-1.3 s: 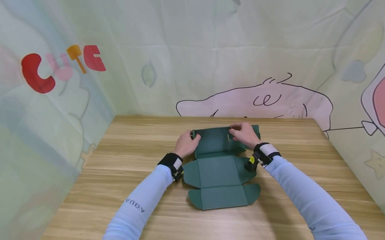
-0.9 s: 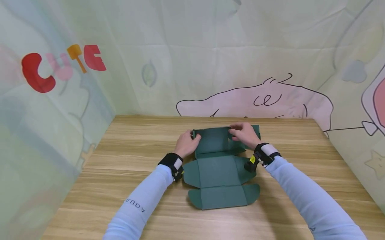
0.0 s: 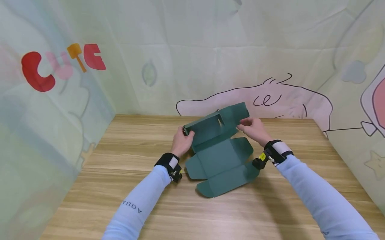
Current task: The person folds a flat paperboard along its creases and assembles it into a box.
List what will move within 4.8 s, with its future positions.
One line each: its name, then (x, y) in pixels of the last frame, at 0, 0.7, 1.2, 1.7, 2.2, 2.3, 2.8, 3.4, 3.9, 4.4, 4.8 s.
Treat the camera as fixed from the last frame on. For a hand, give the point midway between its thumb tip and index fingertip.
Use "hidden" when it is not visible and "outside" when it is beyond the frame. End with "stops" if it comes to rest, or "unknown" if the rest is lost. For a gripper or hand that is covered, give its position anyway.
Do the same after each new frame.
green paperboard box: (220, 151) (224, 146) (227, 148) (228, 150) (226, 152) (226, 152) (226, 153) (225, 155) (221, 153) stops
left hand: (195, 130) (196, 130) (200, 131) (201, 132) (202, 132) (202, 132) (202, 131) (204, 132) (198, 131) stops
right hand: (243, 124) (240, 123) (237, 123) (233, 127) (234, 130) (234, 130) (234, 127) (234, 131) (243, 117) (254, 110) (247, 116)

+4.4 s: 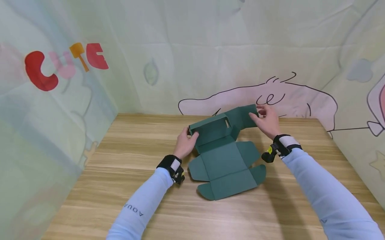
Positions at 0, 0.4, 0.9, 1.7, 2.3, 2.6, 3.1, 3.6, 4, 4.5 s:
right hand: (257, 109) (249, 115) (247, 117) (246, 119) (239, 123) (239, 128) (239, 134) (236, 135) (233, 132) (230, 130)

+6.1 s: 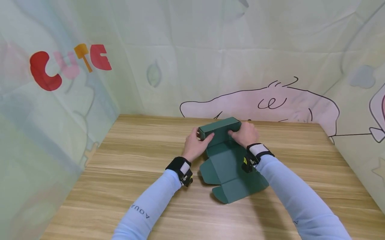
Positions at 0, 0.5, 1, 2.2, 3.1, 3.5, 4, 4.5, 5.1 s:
green paperboard box: (229, 160) (230, 160) (230, 160) (230, 162) (227, 162) (225, 164) (223, 167) stops
right hand: (238, 133) (239, 132) (241, 130) (242, 134) (236, 125) (236, 125) (237, 130) stops

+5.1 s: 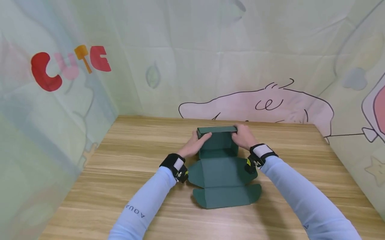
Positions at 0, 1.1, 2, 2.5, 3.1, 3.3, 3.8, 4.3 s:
green paperboard box: (221, 167) (218, 161) (219, 161) (218, 161) (216, 164) (216, 164) (215, 166) (212, 160)
left hand: (207, 131) (203, 128) (206, 129) (206, 128) (209, 130) (209, 130) (207, 127) (207, 123)
right hand: (236, 131) (235, 123) (234, 127) (227, 125) (221, 134) (221, 134) (223, 134) (230, 130)

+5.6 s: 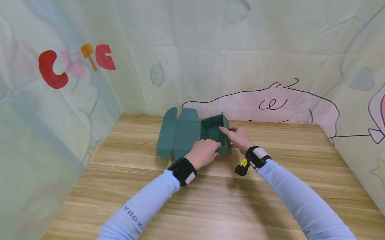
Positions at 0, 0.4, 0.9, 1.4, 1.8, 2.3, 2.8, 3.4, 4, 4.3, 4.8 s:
green paperboard box: (194, 135) (194, 132) (200, 122) (214, 123) (220, 120) (220, 121) (219, 123) (219, 128) (220, 133) stops
left hand: (224, 151) (221, 150) (212, 150) (207, 150) (207, 137) (203, 128) (202, 130) (204, 135) (205, 140) stops
right hand: (229, 128) (230, 128) (237, 122) (238, 132) (241, 131) (240, 137) (239, 138) (240, 141) (240, 146) (241, 146) (242, 143)

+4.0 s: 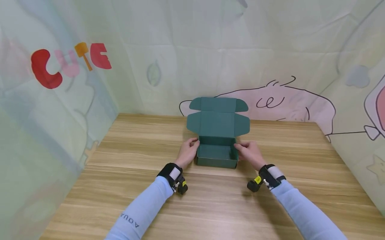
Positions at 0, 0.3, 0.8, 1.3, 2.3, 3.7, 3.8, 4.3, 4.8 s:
left hand: (203, 139) (203, 140) (202, 138) (193, 121) (201, 121) (206, 117) (208, 119) (206, 121) (205, 116)
right hand: (238, 145) (238, 145) (240, 142) (250, 123) (246, 120) (237, 122) (238, 121) (242, 116) (242, 118)

